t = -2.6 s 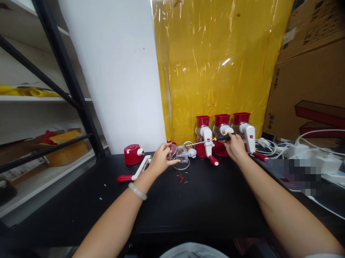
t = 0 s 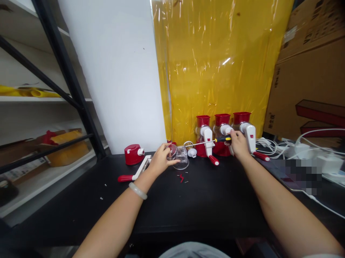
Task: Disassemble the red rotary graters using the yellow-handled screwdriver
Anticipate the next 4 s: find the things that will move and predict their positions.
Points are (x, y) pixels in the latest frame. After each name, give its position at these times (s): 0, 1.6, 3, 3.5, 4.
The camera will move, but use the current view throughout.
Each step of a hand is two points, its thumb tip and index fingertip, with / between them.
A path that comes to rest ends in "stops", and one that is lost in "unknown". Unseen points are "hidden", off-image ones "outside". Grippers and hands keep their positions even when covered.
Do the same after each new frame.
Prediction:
right hand: (230, 130)/(230, 134) (228, 133)/(230, 132) (232, 137)/(229, 136) (230, 139)/(231, 138) (229, 136)/(229, 138)

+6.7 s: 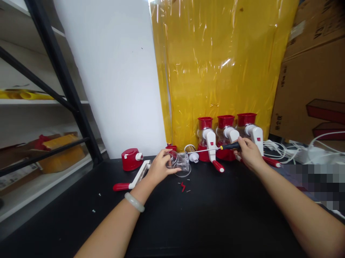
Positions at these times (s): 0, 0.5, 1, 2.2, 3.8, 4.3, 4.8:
yellow and black screwdriver: (220, 148) (223, 150) (225, 153) (228, 149) hidden (219, 151) (219, 152)
left hand: (179, 169)/(170, 167) (178, 167)/(169, 165) (178, 163)/(170, 157) (187, 175)/(183, 176) (177, 163)/(175, 151) stops

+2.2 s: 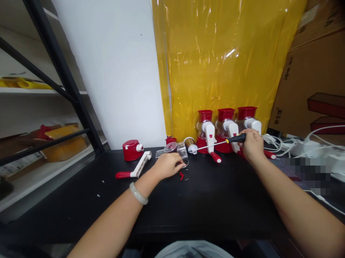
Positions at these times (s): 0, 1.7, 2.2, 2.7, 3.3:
yellow and black screwdriver: (226, 141) hidden (217, 143) stops
clear plastic grater housing: (174, 152) (180, 155) stops
left hand: (185, 165)/(182, 166) (176, 154)/(174, 142) stops

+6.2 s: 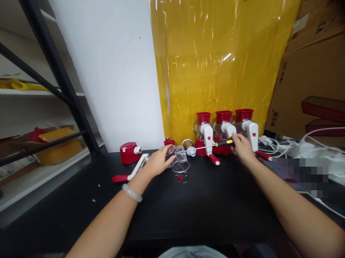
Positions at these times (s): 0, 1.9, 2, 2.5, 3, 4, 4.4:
left hand: (175, 156)/(172, 145) (181, 159)/(172, 145) (181, 159)/(172, 145) (182, 161)/(174, 145) stops

